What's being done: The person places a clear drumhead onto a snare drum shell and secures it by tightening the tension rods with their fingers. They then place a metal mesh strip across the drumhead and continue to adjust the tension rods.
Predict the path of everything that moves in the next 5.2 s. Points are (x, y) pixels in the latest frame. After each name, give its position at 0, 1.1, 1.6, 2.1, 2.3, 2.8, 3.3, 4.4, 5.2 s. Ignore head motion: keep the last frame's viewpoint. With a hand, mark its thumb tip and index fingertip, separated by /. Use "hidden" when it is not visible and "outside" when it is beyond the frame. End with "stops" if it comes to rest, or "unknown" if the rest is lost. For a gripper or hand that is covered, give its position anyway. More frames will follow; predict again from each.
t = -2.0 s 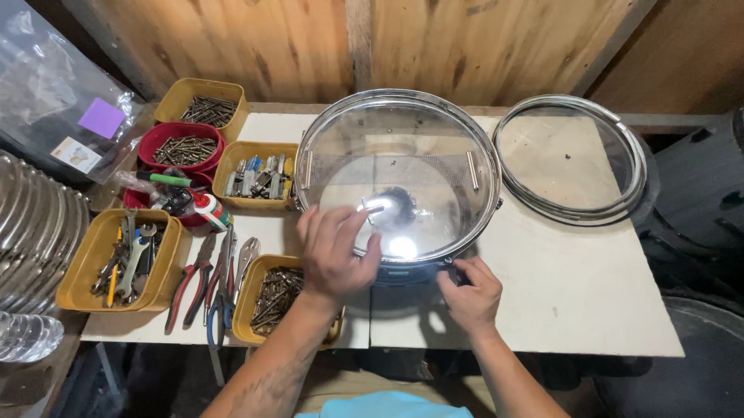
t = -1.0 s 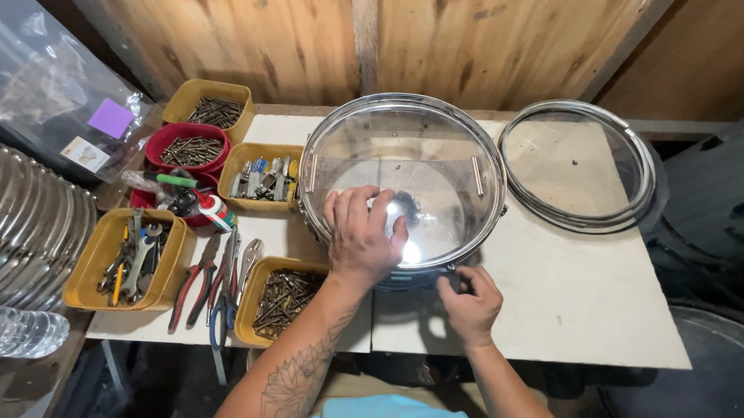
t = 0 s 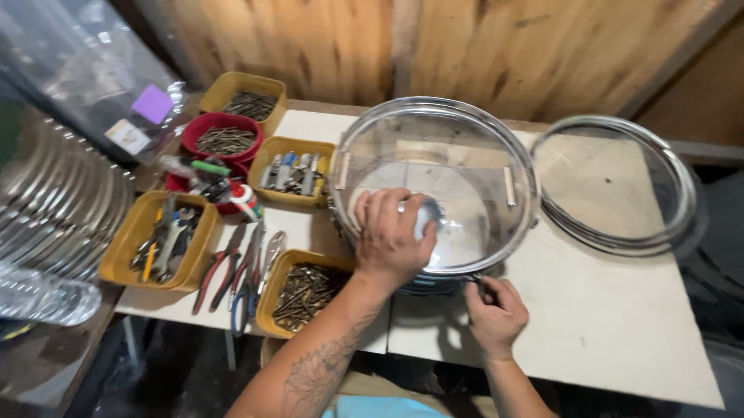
left hand: (431, 223)/(422, 198) (487, 245)/(501, 208) (482, 251)/(497, 209) (479, 251)/(497, 208) (476, 251)/(496, 206) (477, 251)/(495, 207) (475, 251)/(495, 206) (478, 257)/(487, 231) (322, 356)/(306, 333)
right hand: (474, 281)/(478, 278) (482, 281)/(484, 277) (479, 294)/(482, 310) (479, 292)/(481, 307) (477, 288)/(479, 299) (478, 281)/(477, 294) (476, 289)/(482, 303) (487, 291)/(494, 282) (498, 299)/(497, 309)

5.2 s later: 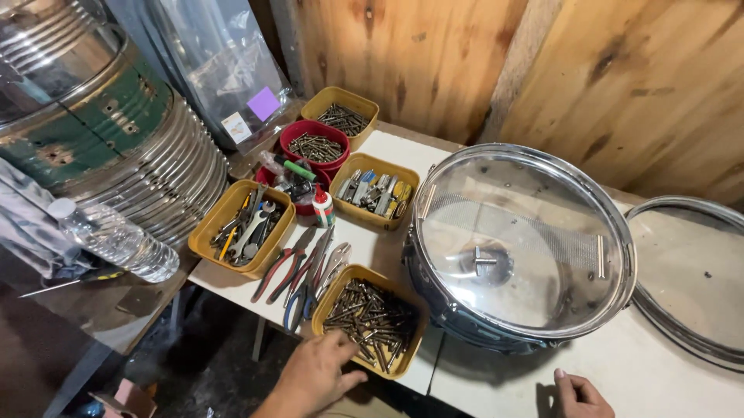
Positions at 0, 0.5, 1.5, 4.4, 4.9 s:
yellow tub of utility cutters and parts: (374, 192) (374, 192) (396, 142) (391, 135) (391, 135)
white glue bottle with red cap: (323, 207) (323, 207) (323, 207) (304, 203) (315, 206)
left hand: (366, 378)/(355, 350) (381, 261)/(363, 234) (408, 173)/(396, 160) (335, 218)/(337, 216) (357, 257)/(358, 257)

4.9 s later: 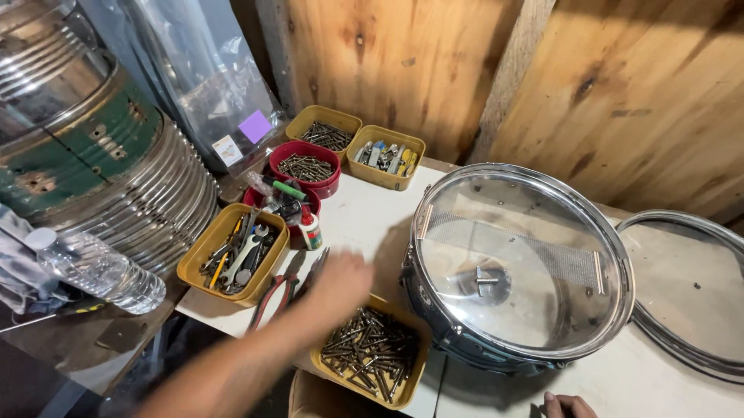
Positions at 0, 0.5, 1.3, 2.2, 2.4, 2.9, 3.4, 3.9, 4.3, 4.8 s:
yellow tub of tension rods: (372, 352) (374, 347) (332, 233) (368, 208) stops
left hand: (358, 280)/(359, 280) (361, 380)/(366, 401) (301, 267)/(308, 289) (361, 220)/(368, 228) (357, 216)/(367, 232) (266, 233)/(266, 226) (246, 259)/(234, 245) (257, 227)/(246, 214) (233, 218)/(236, 221) (279, 245)/(270, 237)

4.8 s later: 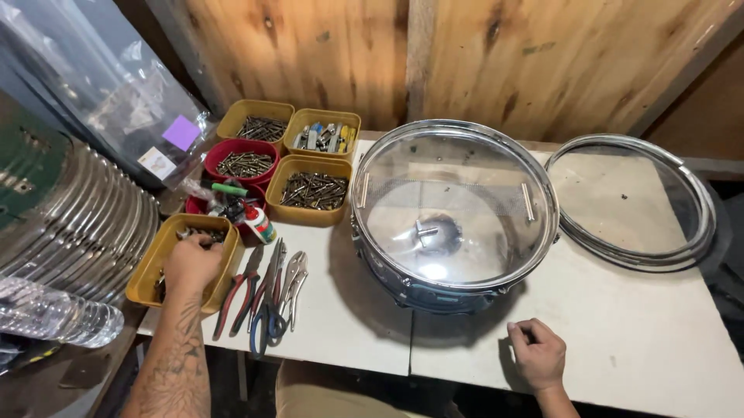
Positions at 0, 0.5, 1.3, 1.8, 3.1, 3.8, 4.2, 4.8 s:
left hand: (220, 247)/(211, 241) (334, 164)/(331, 169) (379, 130)/(366, 160) (372, 129)/(364, 156) (366, 131)/(364, 151) (363, 135)/(365, 152) stops
right hand: (512, 325)/(512, 334) (592, 199)/(590, 203) (533, 137)/(531, 150) (535, 142)/(528, 148) (538, 141)/(534, 146) (539, 139)/(534, 146) stops

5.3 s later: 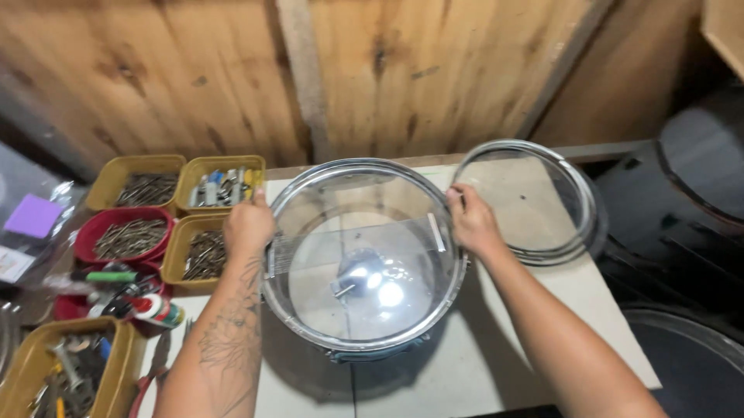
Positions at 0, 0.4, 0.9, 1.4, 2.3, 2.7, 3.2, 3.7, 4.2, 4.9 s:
snare drum with clear head: (363, 258) (356, 259) (361, 268) (365, 263) (373, 263) stops
metal drum key: (343, 290) (343, 290) (343, 290) (343, 290) (343, 290) (343, 290) (313, 287) (277, 283) (249, 298) (265, 292)
left hand: (258, 190)/(257, 209) (264, 192)/(254, 216) (259, 199)/(254, 227) (282, 258)/(271, 261) (271, 261)/(251, 256) (268, 359)/(261, 345) (357, 313)/(349, 300) (291, 292)/(287, 280) (246, 316)/(253, 297) (259, 310)/(269, 299)
right hand: (452, 191)/(452, 187) (458, 226)/(474, 212) (460, 270)/(487, 245) (464, 292)/(504, 270) (450, 230)/(481, 213) stops

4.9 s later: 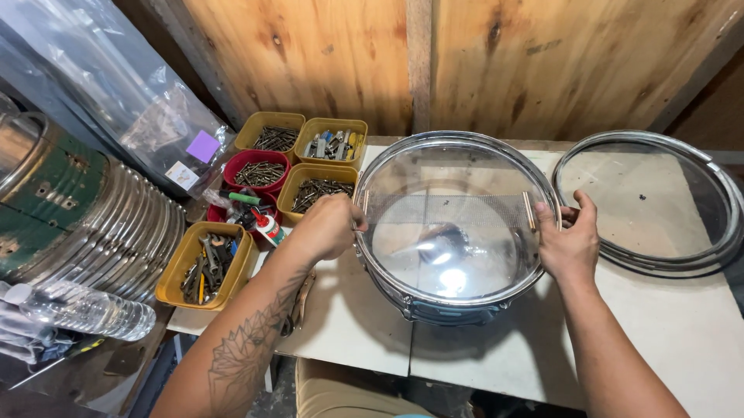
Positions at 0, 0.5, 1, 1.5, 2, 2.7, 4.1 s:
metal drum key: (356, 226) hidden hidden hidden hidden hidden (406, 287)
left hand: (350, 237)/(359, 230) (362, 228)/(338, 228) (340, 236)/(357, 227) (364, 229)/(337, 231) (341, 242)/(352, 233) (347, 247)/(355, 227) (407, 300)/(404, 292)

